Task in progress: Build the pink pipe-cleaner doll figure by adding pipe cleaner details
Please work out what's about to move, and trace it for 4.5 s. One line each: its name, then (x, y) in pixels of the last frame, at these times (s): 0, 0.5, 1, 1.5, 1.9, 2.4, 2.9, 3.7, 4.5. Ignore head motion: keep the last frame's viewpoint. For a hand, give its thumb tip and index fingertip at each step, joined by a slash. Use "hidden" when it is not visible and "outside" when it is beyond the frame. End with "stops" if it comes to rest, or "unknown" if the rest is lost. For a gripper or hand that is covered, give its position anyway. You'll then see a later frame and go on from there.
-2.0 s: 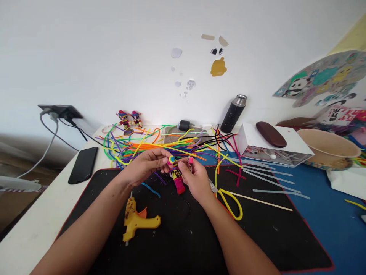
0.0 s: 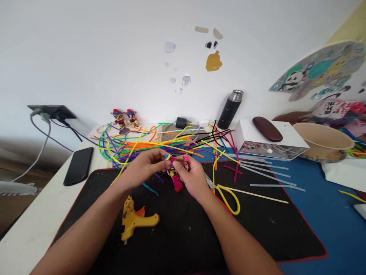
small pink pipe-cleaner arm with blue-yellow tip: (170, 158) (172, 160) (173, 160) (174, 159) (174, 160) (173, 160) (166, 154) (163, 151) (153, 147)
small pink lighter-like tool: (186, 160) (186, 161) (186, 162) (187, 161) (186, 161) (186, 161) hidden hidden (191, 175)
left hand: (175, 163)/(170, 164) (175, 163)/(173, 161) (177, 163)/(173, 162) (177, 163)/(176, 157) (176, 161)/(175, 161) (175, 163)/(174, 161) (168, 155)/(165, 153) (165, 152)/(162, 150) (153, 148)/(154, 145)
right hand: (173, 161)/(173, 162) (175, 163)/(176, 167) (176, 163)/(180, 169) (176, 162)/(179, 166) (175, 163)/(178, 166) (175, 162)/(178, 167) (176, 157)/(176, 164) (176, 157)/(170, 165) (189, 178)/(191, 174)

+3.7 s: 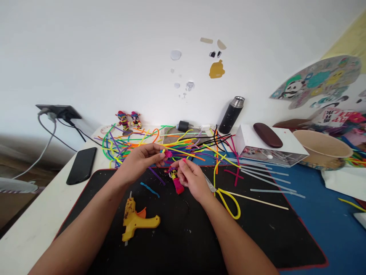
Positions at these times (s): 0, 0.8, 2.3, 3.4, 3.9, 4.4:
yellow hot glue gun: (136, 220) (136, 220) (171, 163) (187, 157) (184, 161) (183, 162)
small pink pipe-cleaner arm with blue-yellow tip: (167, 154) (157, 149) (145, 138) (157, 146) (161, 149) (162, 149)
left hand: (169, 154)/(166, 152) (158, 150)/(158, 147) (145, 140)/(145, 138) (159, 146)/(158, 145) (162, 149)/(162, 148) (162, 150)/(162, 148)
right hand: (179, 159)/(173, 168) (191, 181)/(192, 177) (173, 164)/(166, 169) (185, 158)/(177, 164) (177, 160)/(175, 175) (177, 162)/(178, 183)

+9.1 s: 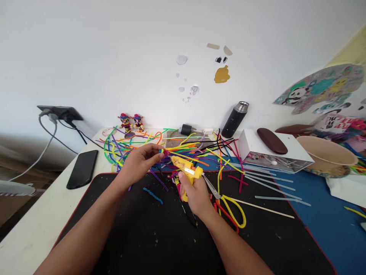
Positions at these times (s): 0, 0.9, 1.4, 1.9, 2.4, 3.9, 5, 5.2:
pink pipe-cleaner doll: (177, 183) (177, 183) (177, 183) (177, 183) hidden (178, 186) (183, 174) (185, 161)
yellow hot glue gun: (187, 170) (189, 168) (186, 170) (187, 169) (177, 177) (133, 225) stops
small pink pipe-cleaner arm with blue-yellow tip: (165, 153) (164, 153) (164, 152) (165, 153) (119, 128) (152, 145) (162, 153) (166, 157)
left hand: (166, 154)/(165, 151) (166, 154)/(165, 151) (167, 154)/(165, 152) (167, 154)/(165, 153) (120, 130)/(118, 128) (152, 148)/(154, 145) (163, 156)/(162, 153) (169, 159)/(166, 157)
right hand: (178, 172)/(183, 191) (179, 170)/(185, 188) (177, 172)/(183, 189) (178, 171)/(183, 192) (168, 180)/(168, 188) (187, 193)/(188, 194) (184, 181)/(190, 185) (186, 169)/(192, 174)

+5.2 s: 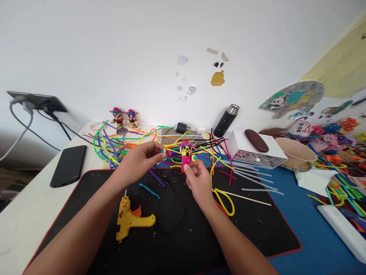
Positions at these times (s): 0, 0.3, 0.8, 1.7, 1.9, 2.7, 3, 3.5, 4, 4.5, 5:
small pink pipe-cleaner arm with blue-yellow tip: (166, 152) (170, 155) (174, 159) (174, 159) (175, 160) (177, 162) (177, 162) (178, 163) (181, 164) (182, 165) (184, 166)
left hand: (170, 154)/(165, 153) (174, 156)/(169, 157) (176, 160)/(173, 159) (177, 162)/(175, 160) (178, 162)/(175, 160) (179, 165)/(177, 163) (179, 166)/(177, 163) (181, 166)/(177, 163) (181, 162)/(177, 161) (185, 163)/(178, 162) (189, 164)/(182, 170)
right hand: (185, 164)/(190, 169) (184, 162)/(188, 167) (182, 166)/(188, 170) (178, 168)/(186, 172) (179, 168)/(186, 172) (177, 170)/(186, 174) (177, 170)/(186, 174) (177, 171)/(186, 175) (179, 170)/(185, 174) (181, 170)/(184, 173) (181, 173)/(181, 172)

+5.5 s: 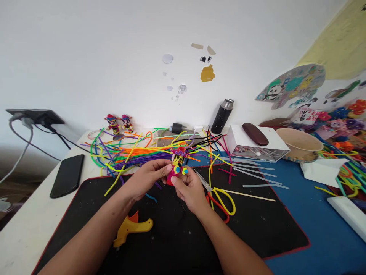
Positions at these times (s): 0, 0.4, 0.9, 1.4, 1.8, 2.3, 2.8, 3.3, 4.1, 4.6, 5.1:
pink pipe-cleaner doll: (176, 166) (174, 167) (170, 169) (170, 168) (170, 166) (173, 166) (171, 168) (169, 172) (168, 171) (172, 168) (175, 165)
left hand: (177, 167)/(176, 171) (172, 163)/(174, 170) (166, 159)/(168, 161) (168, 160)/(168, 156) (168, 157)/(168, 155) (166, 156)/(170, 155) (164, 156)/(168, 155) (165, 160)/(171, 152) (167, 159)/(169, 152) (163, 154)/(164, 151) (168, 162)/(175, 165)
right hand: (171, 176)/(175, 175) (171, 177)/(174, 176) (169, 180)/(168, 176) (171, 178)/(171, 177) (170, 179)/(169, 178) (174, 176)/(173, 181) (171, 180)/(171, 183) (170, 185)/(167, 188) (171, 181)/(169, 188) (172, 178)/(170, 184) (173, 176)/(173, 178)

